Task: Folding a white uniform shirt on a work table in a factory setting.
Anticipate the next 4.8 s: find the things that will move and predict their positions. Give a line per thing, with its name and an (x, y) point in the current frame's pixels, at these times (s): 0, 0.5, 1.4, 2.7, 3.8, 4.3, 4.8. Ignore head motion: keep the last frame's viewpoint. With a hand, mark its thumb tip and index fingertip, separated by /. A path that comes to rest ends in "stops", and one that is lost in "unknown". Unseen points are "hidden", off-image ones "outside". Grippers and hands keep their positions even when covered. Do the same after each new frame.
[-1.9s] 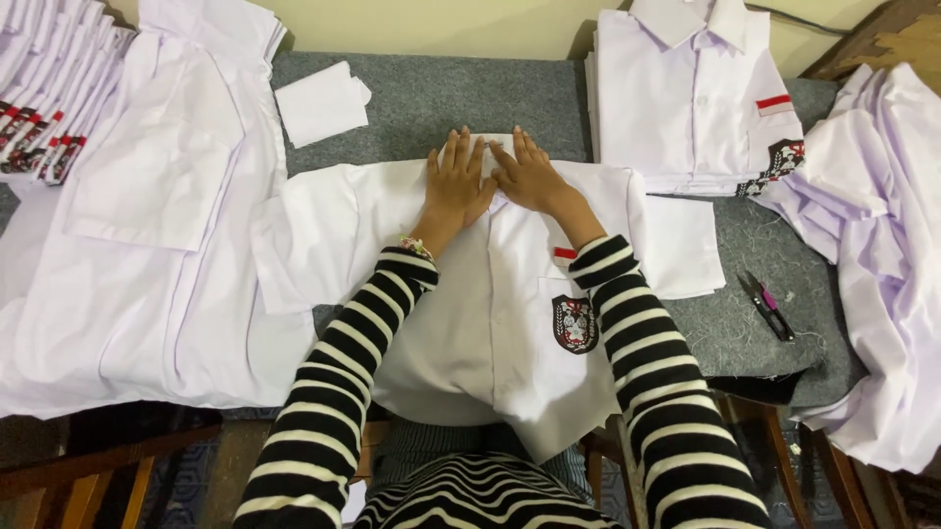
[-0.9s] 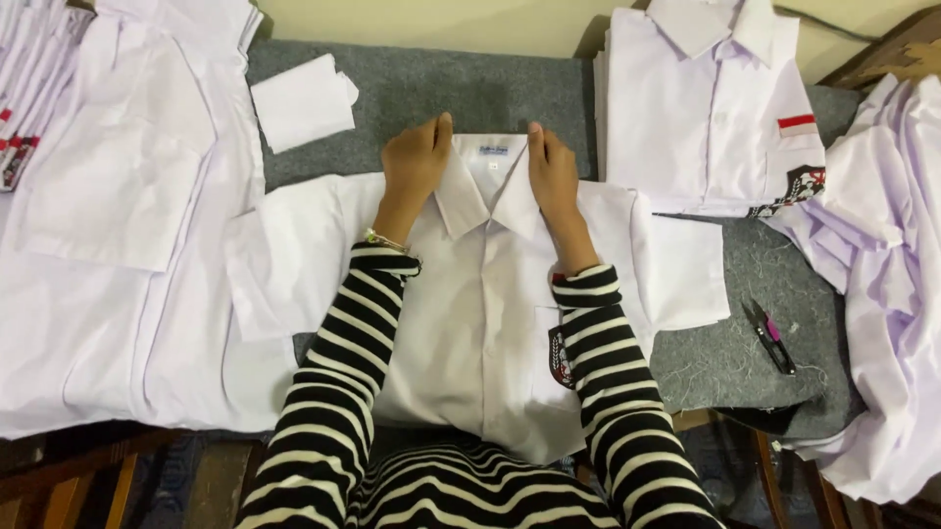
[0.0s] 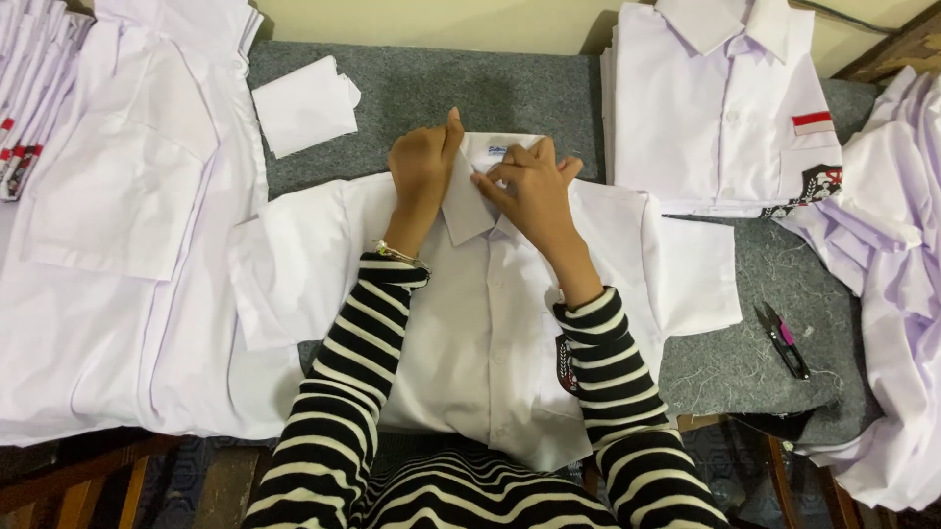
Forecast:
left hand: (458, 115)/(443, 159) (458, 115)/(446, 161) (443, 152)/(438, 137) (477, 206)/(465, 201) (490, 214)/(476, 206) (490, 212)/(475, 200) (476, 211)/(463, 206)
right hand: (472, 178)/(489, 187) (478, 190)/(489, 195) (489, 194)/(487, 197) (500, 188)/(493, 195) (491, 205)/(488, 194) (487, 223)/(491, 214) (494, 220)/(496, 216)

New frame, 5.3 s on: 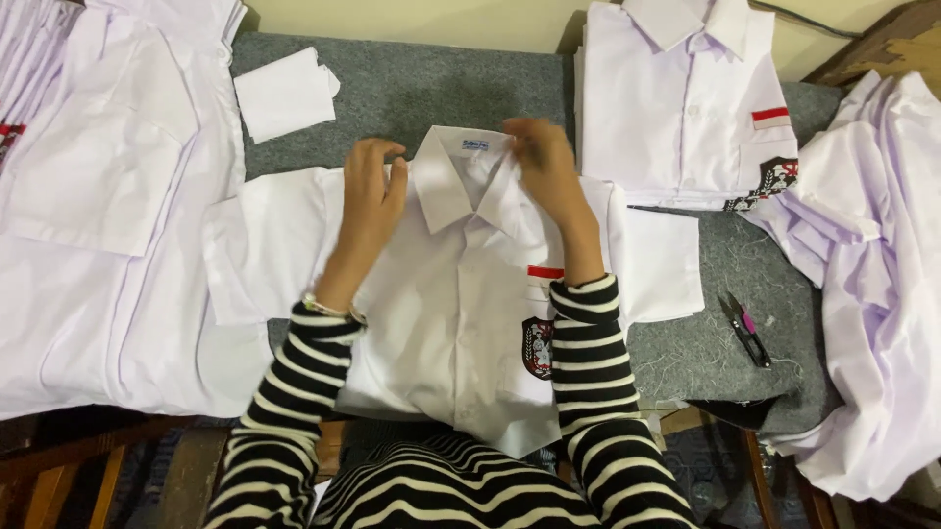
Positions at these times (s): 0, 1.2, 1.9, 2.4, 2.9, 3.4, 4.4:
white short-sleeved uniform shirt with pocket badge: (459, 309) (466, 284) (468, 289) (472, 291) (473, 286) (477, 287) (467, 299)
left hand: (400, 160)/(400, 155) (444, 121)/(417, 129) (488, 146)/(482, 105) (496, 167)/(496, 131) (494, 159)/(498, 125) (492, 159)/(497, 125) (264, 143)/(261, 148)
right hand: (512, 143)/(501, 131) (500, 129)/(525, 126) (482, 141)/(489, 114) (691, 209)/(694, 195) (719, 232)/(735, 223) (758, 204)/(766, 202) (600, 248)/(594, 235)

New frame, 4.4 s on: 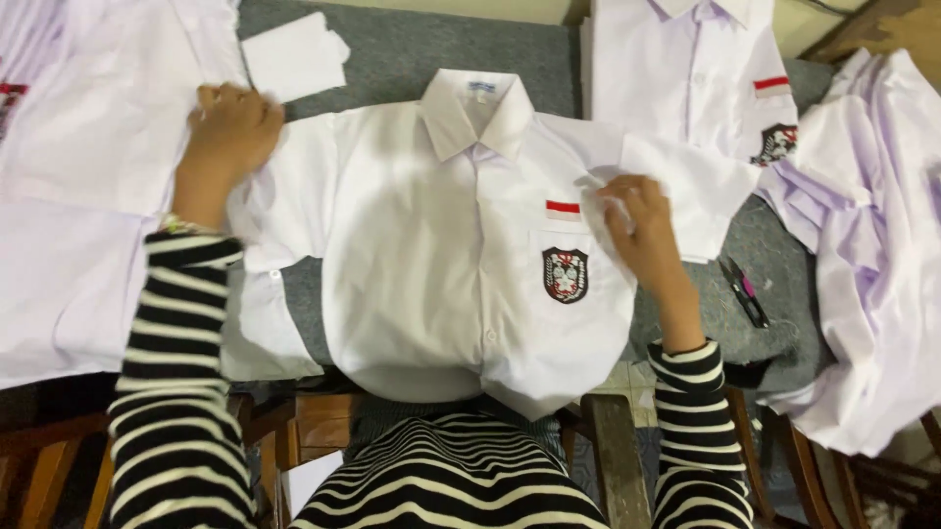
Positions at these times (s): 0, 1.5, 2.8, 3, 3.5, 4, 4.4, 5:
white short-sleeved uniform shirt with pocket badge: (478, 262) (473, 265) (472, 262) (475, 263) (460, 260) (395, 255) (396, 258) (525, 131)
left hand: (274, 105)/(269, 112) (327, 207)/(326, 166) (679, 202)/(702, 148) (680, 166)/(686, 164) (480, 41)/(489, 11) (246, 109)/(270, 89) (300, 144)/(302, 137) (317, 20)/(336, 42)
right hand: (609, 209)/(603, 195) (497, 292)/(493, 251) (606, 337)/(617, 339) (617, 335)/(613, 334) (540, 346)/(564, 303) (443, 381)/(477, 311) (437, 358)/(454, 347) (643, 141)/(688, 163)

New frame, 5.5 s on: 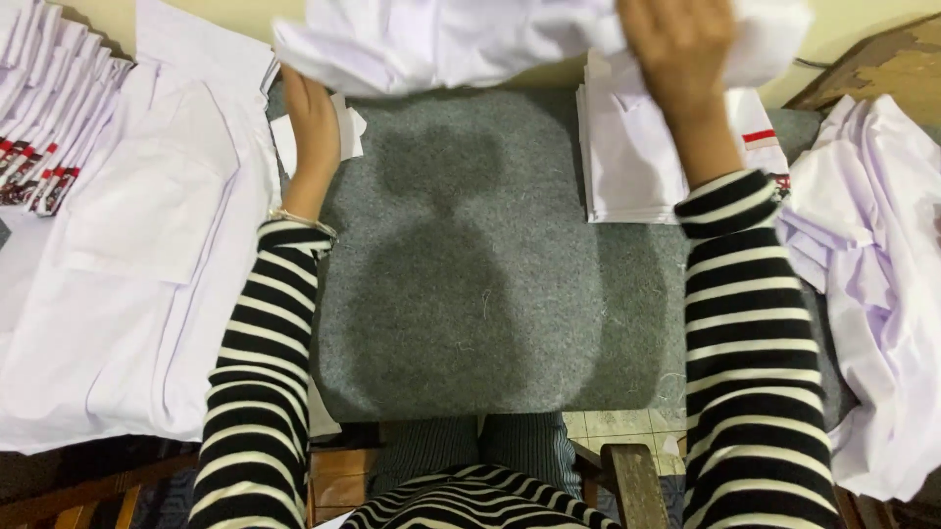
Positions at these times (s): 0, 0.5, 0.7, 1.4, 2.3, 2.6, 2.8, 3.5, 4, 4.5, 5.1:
white short-sleeved uniform shirt with pocket badge: (515, 32) (502, 124) (507, 138) (514, 229) (513, 242) (511, 253) (509, 256) (510, 261) (512, 264) (513, 257) (510, 265)
left hand: (304, 63)/(287, 28) (295, 132)/(305, 125) (276, 170)/(279, 157) (263, 387)/(285, 379) (294, 343)/(284, 328) (296, 396)/(296, 367) (296, 365)/(283, 356) (284, 363)/(291, 368) (300, 395)/(303, 417) (341, 448)/(349, 424) (389, 481)/(416, 436)
right hand: outside/(632, 7) (605, 164)/(598, 93) (645, 162)/(698, 116) (722, 309)/(727, 309) (705, 333)/(720, 320) (705, 357)/(720, 334) (703, 350)/(718, 341) (729, 358)/(753, 352) (710, 357)/(731, 340) (504, 378)/(499, 366) (463, 402)/(449, 383)

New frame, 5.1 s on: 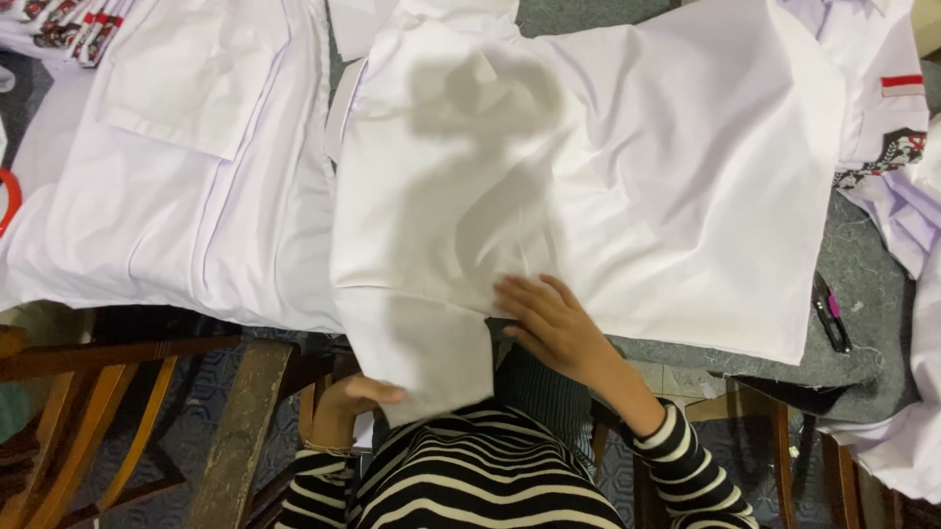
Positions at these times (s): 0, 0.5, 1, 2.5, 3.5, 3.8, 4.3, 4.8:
left hand: (412, 390)/(443, 353) (399, 391)/(418, 368) (396, 395)/(409, 367) (325, 261)/(313, 271) outside/(401, 16) (423, 3)/(391, 9) outside outside
right hand: (500, 326)/(490, 304) (426, 300)/(424, 281) (448, 318)/(450, 313) (770, 349)/(789, 359) (789, 51)/(789, 78) (878, 17)/(905, 5) (883, 29)/(903, 19) (893, 20)/outside

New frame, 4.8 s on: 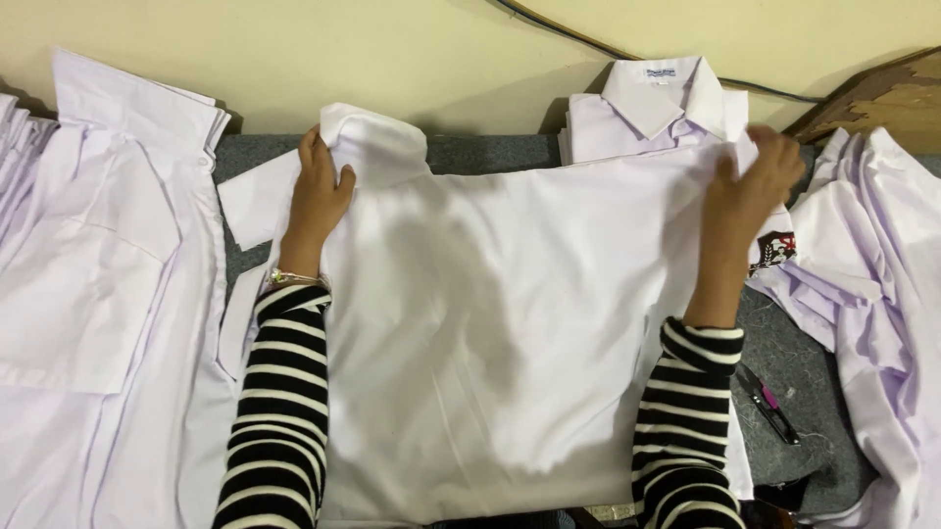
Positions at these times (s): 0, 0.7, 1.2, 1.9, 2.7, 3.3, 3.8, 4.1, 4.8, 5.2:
left hand: (347, 168)/(329, 138) (340, 164)/(326, 131) (338, 147)/(315, 117) (366, 174)/(363, 150) (362, 164)/(364, 149) (361, 166)/(366, 151) (362, 167)/(366, 151) (358, 169)/(366, 151) (359, 170)/(366, 151) (364, 185)/(362, 163)
right hand: (731, 159)/(747, 133) (460, 147)/(452, 150) (403, 135)/(423, 97) (397, 188)/(396, 158) (539, 150)/(530, 120) (602, 195)/(600, 175) (614, 178)/(615, 164) (585, 122)/(573, 109) (664, 209)/(668, 160) (764, 245)/(773, 243)

